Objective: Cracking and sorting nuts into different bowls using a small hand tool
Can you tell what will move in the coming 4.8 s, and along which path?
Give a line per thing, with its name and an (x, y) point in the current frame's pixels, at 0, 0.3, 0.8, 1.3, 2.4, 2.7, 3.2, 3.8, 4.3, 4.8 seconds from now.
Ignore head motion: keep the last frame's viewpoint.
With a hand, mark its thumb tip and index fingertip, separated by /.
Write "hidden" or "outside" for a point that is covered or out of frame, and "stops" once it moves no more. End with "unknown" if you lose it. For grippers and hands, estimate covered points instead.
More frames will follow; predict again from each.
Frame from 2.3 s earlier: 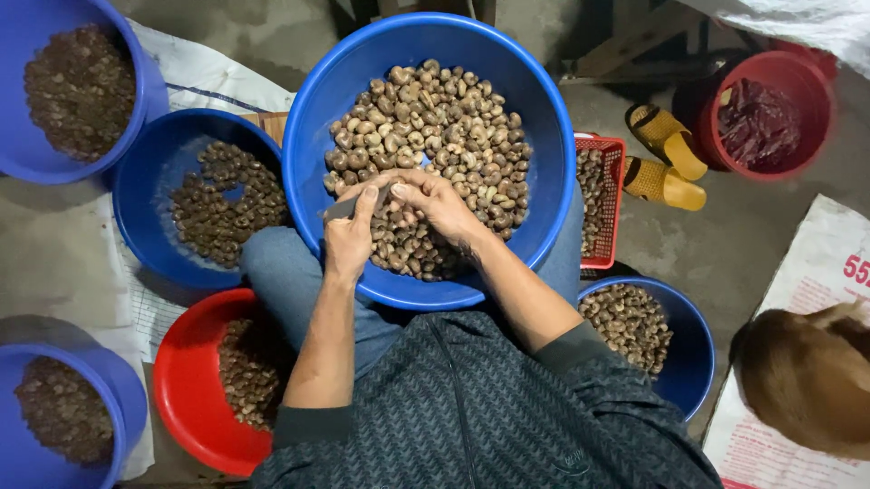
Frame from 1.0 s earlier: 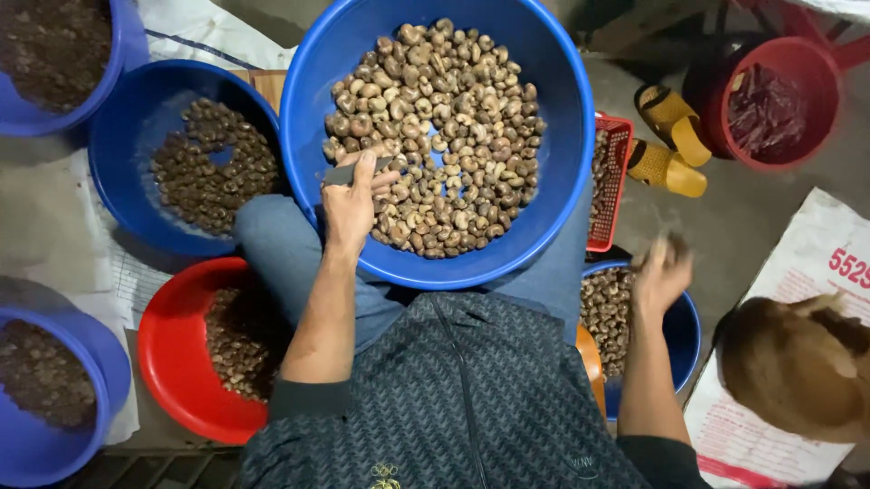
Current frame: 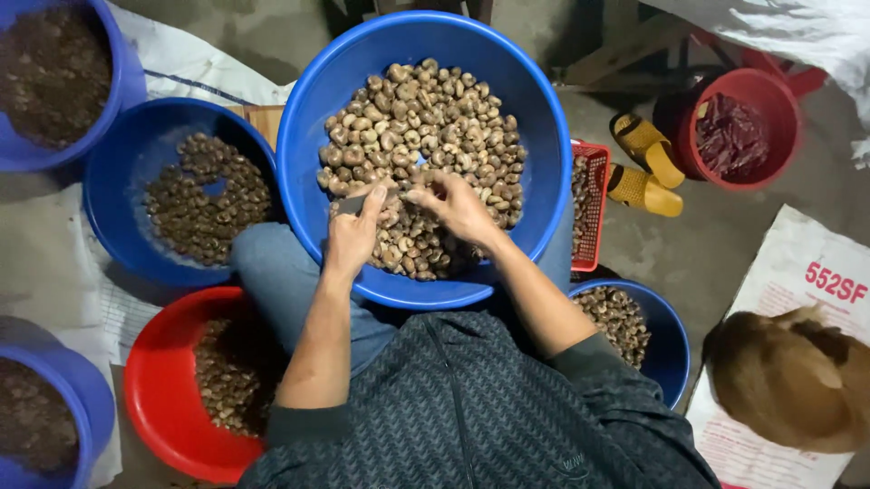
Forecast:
right hand: (414, 197)/(416, 184) (412, 201)/(407, 180) (410, 207)/(406, 183) (414, 205)/(408, 181) (414, 203)/(409, 181) (417, 201)/(409, 182) (414, 205)/(405, 197) (413, 200)/(401, 192) (418, 197)/(403, 185) (421, 194)/(405, 177)

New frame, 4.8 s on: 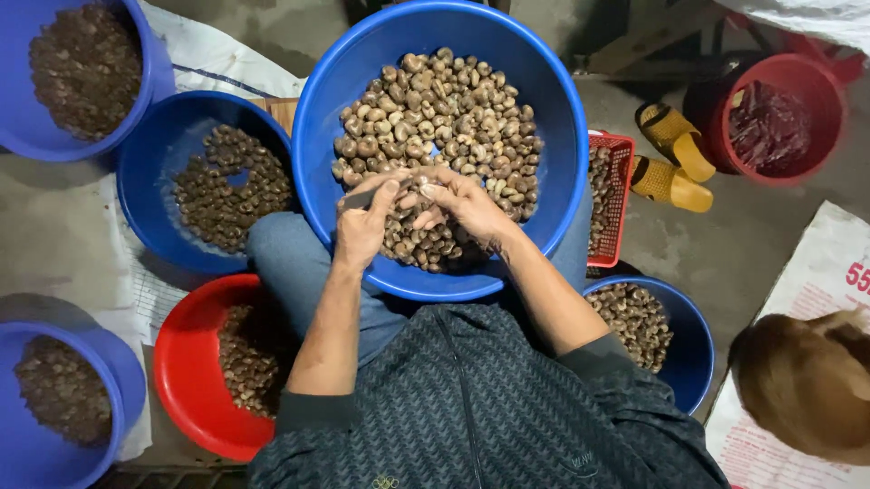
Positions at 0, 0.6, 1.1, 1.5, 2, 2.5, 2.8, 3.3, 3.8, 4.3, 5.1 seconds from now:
brown cashew nut: (420, 183) (614, 194) hidden hidden hidden hidden hidden hidden hidden hidden hidden
brown cashew nut: hidden hidden hidden hidden (460, 161) (410, 191) stops
right hand: (428, 189)/(414, 172) (618, 193)/(619, 179) (645, 283)/(649, 290) (484, 159)/(490, 143) (459, 174)/(464, 162) (419, 191)/(410, 177) (418, 193)/(410, 178) (416, 190)/(409, 176) (419, 187)/(408, 175) (417, 192)/(409, 176) (419, 188)/(408, 184)

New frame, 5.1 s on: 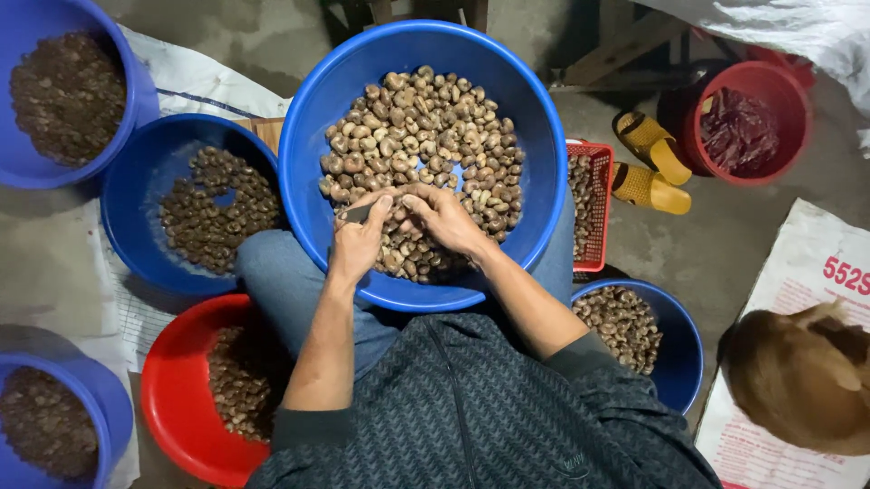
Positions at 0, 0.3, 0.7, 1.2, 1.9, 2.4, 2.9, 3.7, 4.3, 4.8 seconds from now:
brown cashew nut: hidden hidden hidden hidden hidden hidden hidden hidden (409, 181) (397, 197)
right hand: (407, 197)/(396, 194) (412, 192)/(399, 182) (413, 189)/(403, 177) (403, 203)/(390, 185) (410, 192)/(395, 180) (610, 264)/(615, 270) (648, 258)/(663, 247) (465, 201)/(462, 183) (412, 175)/(403, 166) (403, 199)/(401, 180)

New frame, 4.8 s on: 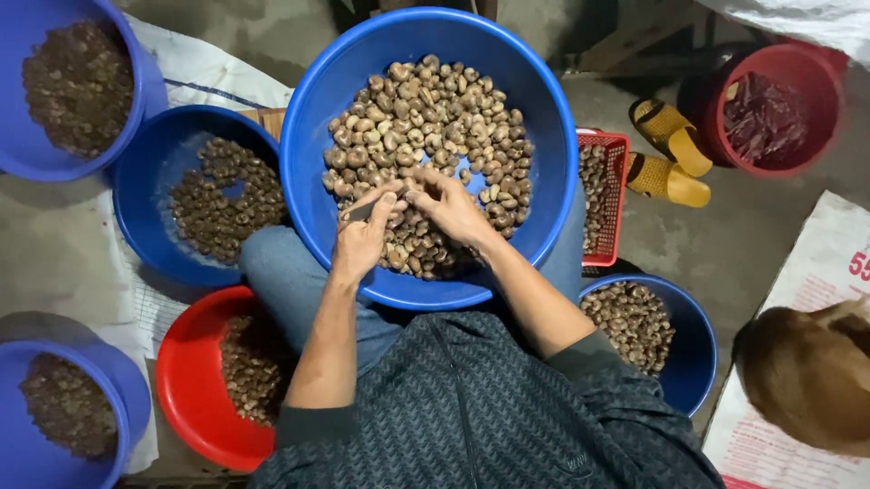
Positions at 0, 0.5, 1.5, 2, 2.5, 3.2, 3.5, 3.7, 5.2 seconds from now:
right hand: (411, 196)/(409, 176) (415, 198)/(406, 181) (414, 201)/(404, 181) (412, 201)/(404, 186) (411, 205)/(402, 184) (415, 189)/(398, 186) (416, 183)/(401, 182) (421, 175)/(406, 173) (481, 203)/(479, 200)

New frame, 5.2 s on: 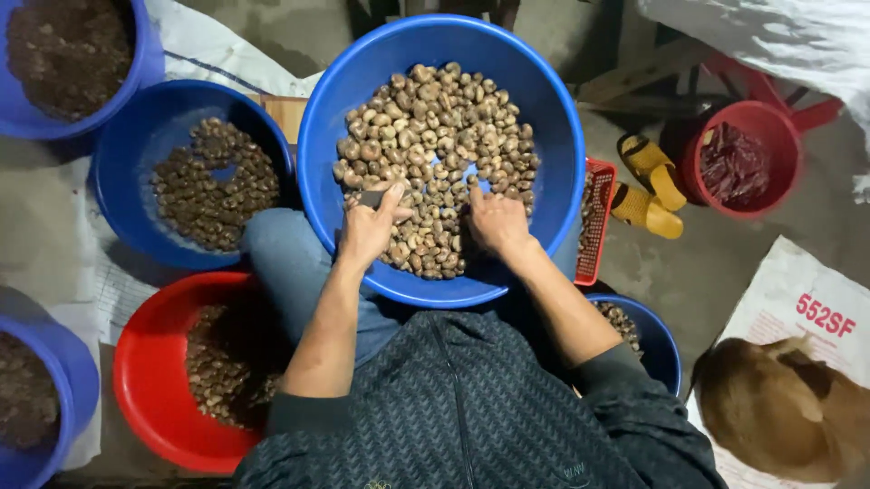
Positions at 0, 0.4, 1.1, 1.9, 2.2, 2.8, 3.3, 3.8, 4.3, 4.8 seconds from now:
brown cashew nut: hidden (433, 193) (416, 189) (413, 193) (413, 191) (413, 193) (415, 192) (414, 192) (418, 195) (617, 215)
right hand: (480, 207)/(478, 204) (435, 205)/(435, 195) (423, 190)/(415, 178) (417, 199)/(414, 181) (418, 194)/(415, 178) (416, 198)/(414, 183) (415, 198)/(413, 182) (415, 197)/(411, 183) (421, 199)/(421, 181) (612, 223)/(623, 206)

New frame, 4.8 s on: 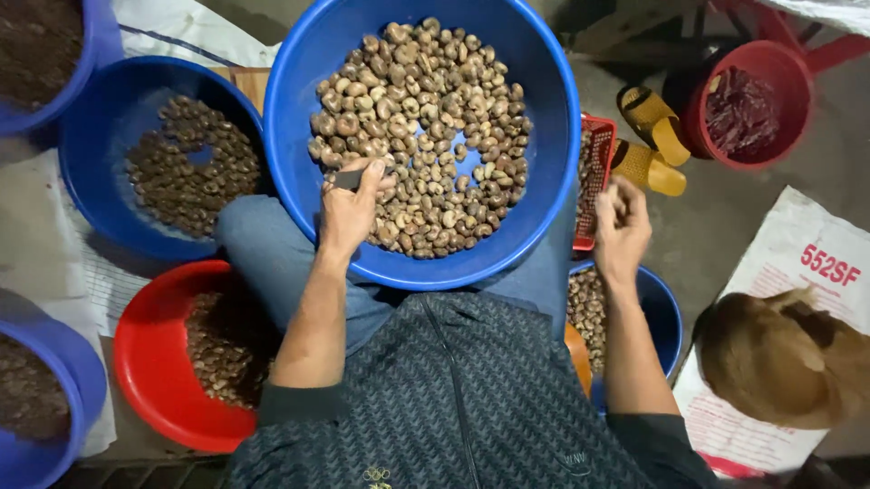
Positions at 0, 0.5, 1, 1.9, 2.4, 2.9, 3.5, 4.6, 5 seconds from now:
left hand: (380, 165)/(388, 166) (381, 169)/(388, 166) (392, 164)/(391, 173) (374, 156)/(383, 148) stops
right hand: (604, 196)/(616, 177) (612, 259)/(627, 265) (430, 143)/(437, 119) (396, 163)/(393, 161) (398, 162)/(397, 149) (400, 164)/(396, 150) (402, 163)/(401, 149) (398, 170)/(399, 150) (401, 162)/(402, 149)

